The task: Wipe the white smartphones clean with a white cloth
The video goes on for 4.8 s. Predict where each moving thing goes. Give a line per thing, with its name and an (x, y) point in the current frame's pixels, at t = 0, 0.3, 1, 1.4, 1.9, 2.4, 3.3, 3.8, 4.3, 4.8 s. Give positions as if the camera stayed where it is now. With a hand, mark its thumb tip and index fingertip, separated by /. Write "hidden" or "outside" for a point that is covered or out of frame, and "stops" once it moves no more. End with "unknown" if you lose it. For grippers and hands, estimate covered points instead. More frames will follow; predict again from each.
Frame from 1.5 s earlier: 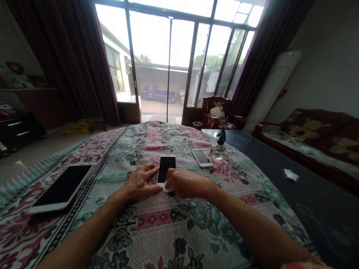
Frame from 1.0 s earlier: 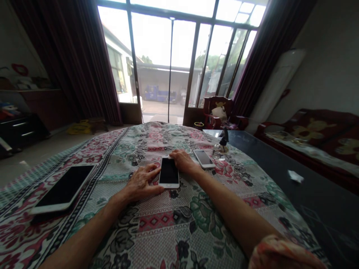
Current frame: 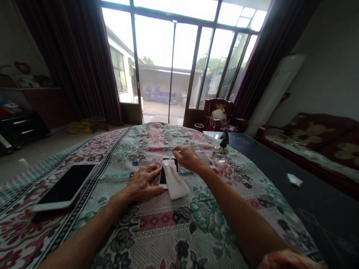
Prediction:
white cloth: (175, 180) (174, 182) (172, 166) (177, 167) (170, 161) (176, 170) (174, 176) (163, 163) (165, 181) (166, 160)
right hand: (175, 155)/(171, 155) (186, 168)/(168, 169) (177, 163)/(179, 169) (176, 156)/(177, 160) (177, 161)/(176, 165) (180, 156)/(175, 156) (170, 180)/(162, 174) (165, 166)/(160, 161) (167, 185)/(157, 177) (168, 162)/(164, 159)

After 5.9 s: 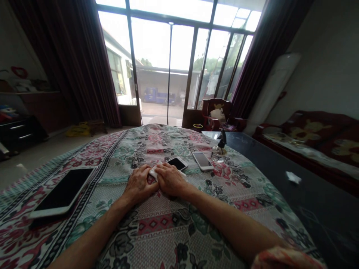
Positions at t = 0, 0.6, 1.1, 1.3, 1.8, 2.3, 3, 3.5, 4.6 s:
white smartphone with black screen: (170, 167) (165, 171) (166, 170) (167, 170) (169, 168) (164, 169) (164, 170) (168, 167) (164, 163)
white cloth: (155, 173) (177, 164) (172, 167) (174, 158) (166, 177) (174, 159) (171, 162) (163, 174) (162, 172)
left hand: (159, 182)/(156, 172) (159, 182)/(155, 168) (160, 183)/(155, 170) (160, 182)/(155, 170) (155, 180)/(153, 170) (156, 182)/(153, 168) (156, 182)/(153, 168) (155, 180)/(153, 171) (154, 177)/(150, 166)
right hand: (157, 175)/(154, 174) (167, 169)/(164, 164) (165, 170)/(160, 166) (175, 162)/(171, 161) (154, 183)/(151, 172) (176, 164)/(172, 159) (170, 165)/(164, 163) (157, 180)/(151, 173) (157, 181)/(152, 176)

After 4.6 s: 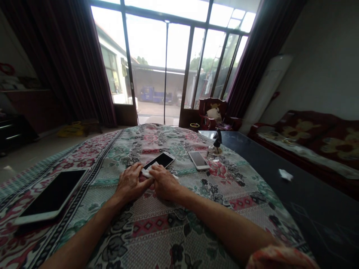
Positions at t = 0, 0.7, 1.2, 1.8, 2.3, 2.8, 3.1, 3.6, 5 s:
white smartphone with black screen: (159, 164) (158, 164) (157, 165) (156, 171) (157, 170) (156, 170) (157, 178) (158, 178) (158, 173)
white cloth: (157, 173) (156, 168) (167, 156) (168, 163) (165, 158) (178, 184) (183, 187) (170, 176) (174, 181)
left hand: (149, 178)/(145, 167) (149, 179)/(146, 168) (152, 178)/(146, 166) (151, 182)/(148, 169) (151, 183)/(148, 170) (141, 172)/(143, 168) (142, 171)/(141, 162) (154, 199)/(150, 166) (156, 191)/(149, 163)
right hand: (152, 181)/(148, 177) (156, 175)/(150, 174) (171, 160)/(165, 160) (164, 170)/(159, 170) (166, 162)/(160, 163) (171, 168)/(169, 168) (170, 171)/(166, 174) (166, 161)/(162, 160) (166, 166)/(159, 163)

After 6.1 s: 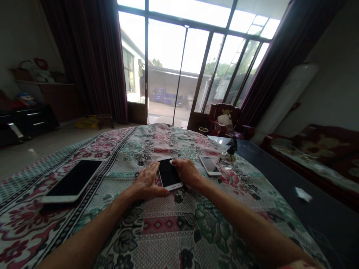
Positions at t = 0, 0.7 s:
white cloth: (175, 164) (175, 181)
right hand: (178, 167)/(170, 165) (171, 195)/(164, 194)

